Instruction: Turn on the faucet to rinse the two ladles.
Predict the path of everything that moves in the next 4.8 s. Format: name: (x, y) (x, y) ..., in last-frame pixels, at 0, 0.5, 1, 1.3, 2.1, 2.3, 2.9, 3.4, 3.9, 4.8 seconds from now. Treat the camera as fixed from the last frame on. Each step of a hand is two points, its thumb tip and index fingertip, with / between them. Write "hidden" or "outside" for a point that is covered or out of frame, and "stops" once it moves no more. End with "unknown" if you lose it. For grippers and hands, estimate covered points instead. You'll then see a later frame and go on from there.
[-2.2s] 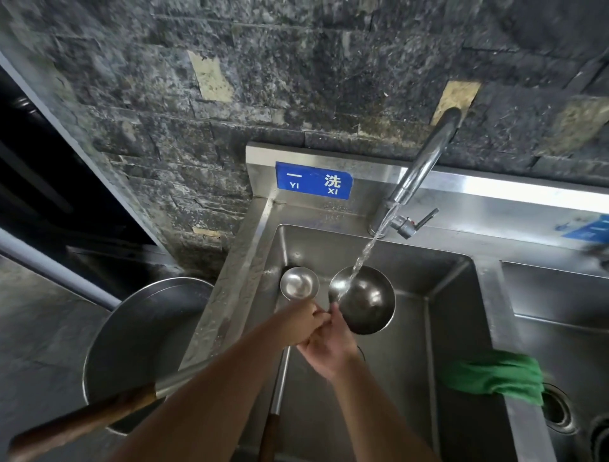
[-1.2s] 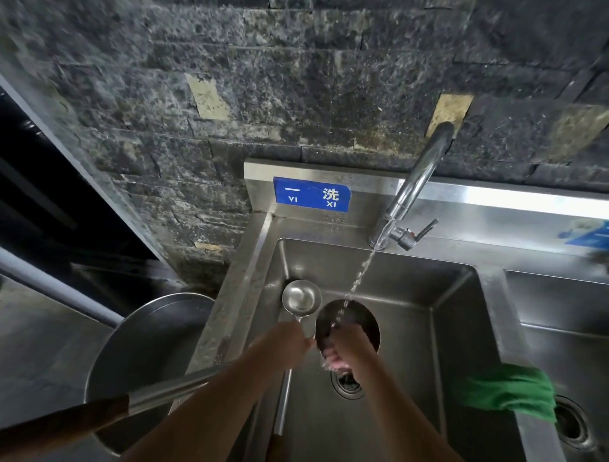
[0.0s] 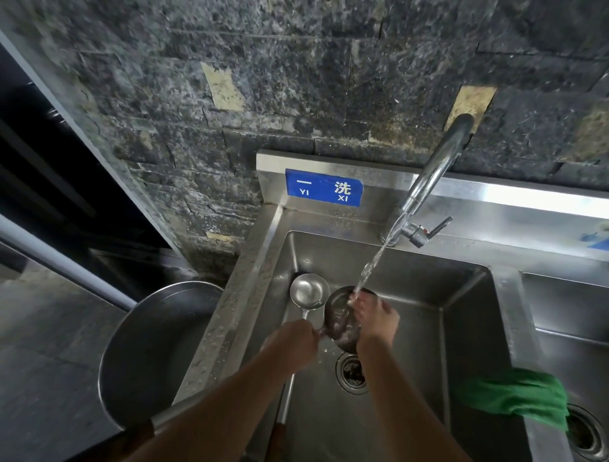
large steel ladle with dark wooden handle: (346, 318) (343, 304) (344, 315) (357, 326) (365, 299) (362, 286) (357, 298) (356, 298) (361, 302) (361, 302)
left hand: (315, 333)/(309, 340) (323, 337)/(319, 337) (320, 343)/(313, 349) (330, 346)/(327, 351) (334, 326)/(343, 344) (346, 308)/(354, 333) (330, 348)/(342, 378) (341, 356)/(353, 379) (348, 362)/(359, 388) (346, 360)/(341, 365)
right hand: (362, 302)/(354, 295) (362, 297)/(355, 294) (348, 289)/(342, 303) (330, 308)/(331, 302) (373, 306)/(371, 309) (341, 311)/(338, 323) (345, 328)/(341, 327) (346, 337)/(342, 334) (351, 357)/(345, 356) (367, 343)/(366, 350)

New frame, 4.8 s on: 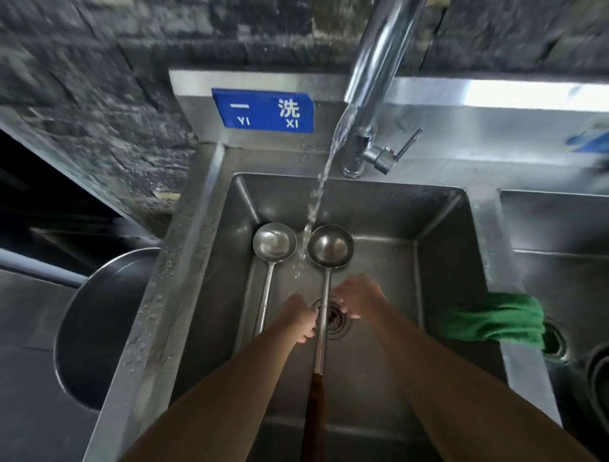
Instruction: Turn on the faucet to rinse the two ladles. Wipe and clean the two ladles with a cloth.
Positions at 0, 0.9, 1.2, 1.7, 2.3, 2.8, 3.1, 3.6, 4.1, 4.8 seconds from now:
left hand: (313, 309)/(310, 314) (380, 135)/(362, 107) (375, 125)/(370, 118) (375, 124)/(372, 118) (376, 126)/(371, 120) (374, 127)/(370, 120) (376, 124)/(372, 118) (375, 127)/(372, 122) (376, 130)/(367, 124) (268, 286)/(256, 289)
right hand: (335, 288)/(336, 295) (392, 148)/(422, 143) (384, 140)/(392, 128) (377, 144)/(375, 148) (382, 137)/(378, 144) (376, 140)/(373, 149) (376, 138)/(373, 149) (376, 138)/(374, 150) (380, 132)/(383, 152) (272, 275)/(271, 281)

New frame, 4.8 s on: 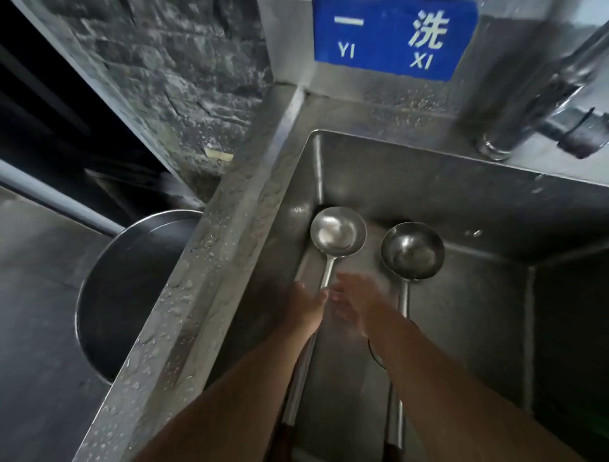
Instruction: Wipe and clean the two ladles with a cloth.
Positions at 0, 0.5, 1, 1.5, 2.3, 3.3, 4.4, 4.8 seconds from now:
small shiny ladle with light wooden handle: (338, 231) (343, 234) (448, 224) outside outside outside outside outside
left hand: (325, 291)/(307, 290) (320, 310)/(332, 321) (369, 361)/(370, 378) (442, 421)/(416, 420) outside outside outside outside
right hand: (332, 278)/(331, 286) (328, 292)/(325, 293) (373, 312)/(367, 308) (481, 380)/(458, 364) outside outside outside outside

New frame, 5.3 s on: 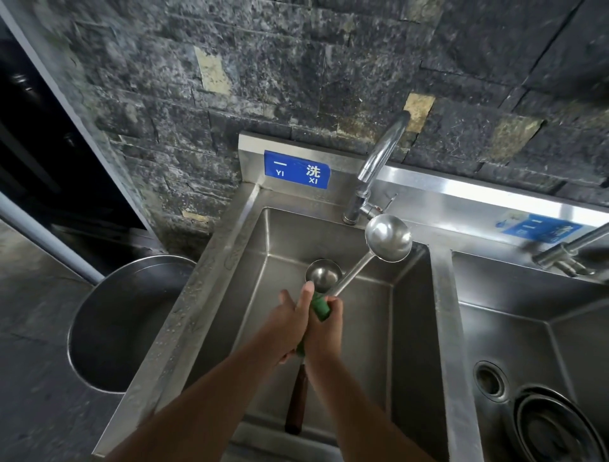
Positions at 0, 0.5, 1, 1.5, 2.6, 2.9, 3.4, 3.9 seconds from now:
small shiny ladle with light wooden handle: (388, 237) (393, 259) (401, 281) (385, 260) (348, 291) (342, 301) (335, 305) (335, 298)
green cloth: (319, 311) (320, 306) (351, 299) (301, 330) (333, 351) (369, 314) (338, 317) (339, 307)
left hand: (309, 281)/(292, 291) (302, 299)/(297, 332) (274, 308)/(263, 342) (304, 304)/(303, 334) (302, 316)/(289, 328) (297, 318)/(284, 330) (291, 329)/(274, 337) (292, 327)/(279, 331)
right hand: (304, 307)/(315, 306) (315, 296)/(324, 296) (357, 281)/(367, 282) (292, 322)/(297, 321) (332, 314)/(338, 320) (372, 292)/(374, 286) (334, 323)/(325, 312) (332, 311)/(323, 301)

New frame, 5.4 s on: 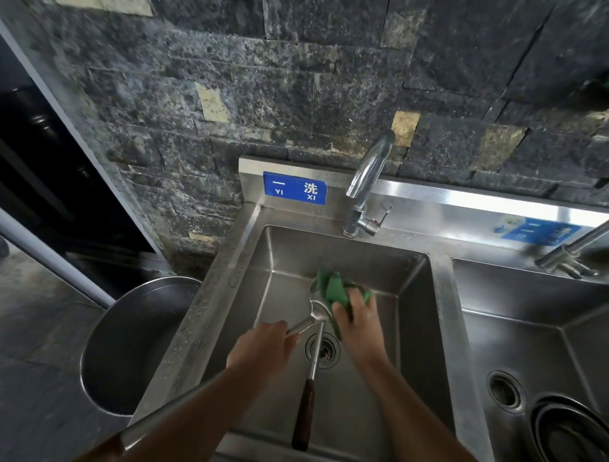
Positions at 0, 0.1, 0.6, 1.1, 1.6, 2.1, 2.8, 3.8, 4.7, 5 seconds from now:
large steel ladle with dark wooden handle: (316, 291) (316, 291) (316, 291) (316, 291) (316, 291) (316, 291) (316, 291) (316, 291) (327, 289) (342, 284)
small shiny ladle with light wooden handle: (328, 303) (336, 309) (335, 288) (309, 255) (288, 276) (274, 280) (277, 277) (279, 280) stops
green cloth: (340, 292) (331, 301) (350, 298) (293, 298) (277, 317) (263, 319) (277, 319) (277, 350) (311, 383) (307, 379)
left hand: (299, 332)/(285, 339) (306, 336)/(293, 340) (293, 320)/(284, 343) (286, 288)/(302, 315) (273, 336)/(282, 350) (265, 332)/(265, 341) (270, 323)/(268, 335) (262, 363)/(252, 360) (303, 380)/(309, 390) (301, 379)/(306, 392)
right hand: (336, 305)/(339, 297) (317, 319)/(320, 306) (366, 278)/(357, 284) (299, 284)/(281, 298) (284, 302)/(278, 309) (268, 310)/(265, 320) (271, 315)/(272, 321) (270, 344)/(276, 339) (314, 367)/(309, 374) (299, 353)/(302, 370)

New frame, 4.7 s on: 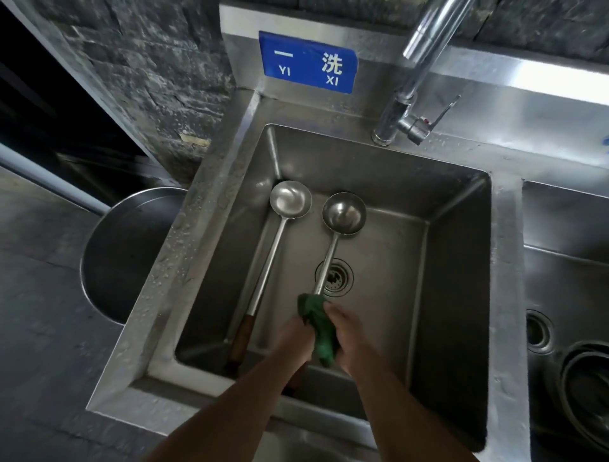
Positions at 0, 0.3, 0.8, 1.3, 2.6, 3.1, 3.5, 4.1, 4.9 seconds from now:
large steel ladle with dark wooden handle: (344, 213) (365, 209) (411, 228) (480, 236) (462, 249) (399, 253) (354, 233) (356, 241) (352, 246)
green cloth: (318, 324) (313, 322) (300, 320) (371, 252) (377, 262) (325, 287) (386, 293) (366, 259) (360, 305)
left hand: (308, 320)/(315, 331) (306, 324)/(310, 340) (296, 326)/(288, 331) (240, 305)/(222, 296) (224, 324)/(188, 325) (324, 292)/(308, 299) (299, 282)/(287, 298) (296, 297)/(274, 308) (282, 288)/(272, 284)
right hand: (322, 308)/(315, 313) (304, 297)/(308, 308) (297, 290)/(294, 299) (391, 221)/(380, 233) (400, 234)/(384, 243) (338, 261)/(330, 263) (406, 266)/(404, 261) (336, 284)/(339, 249) (361, 304)/(360, 291)

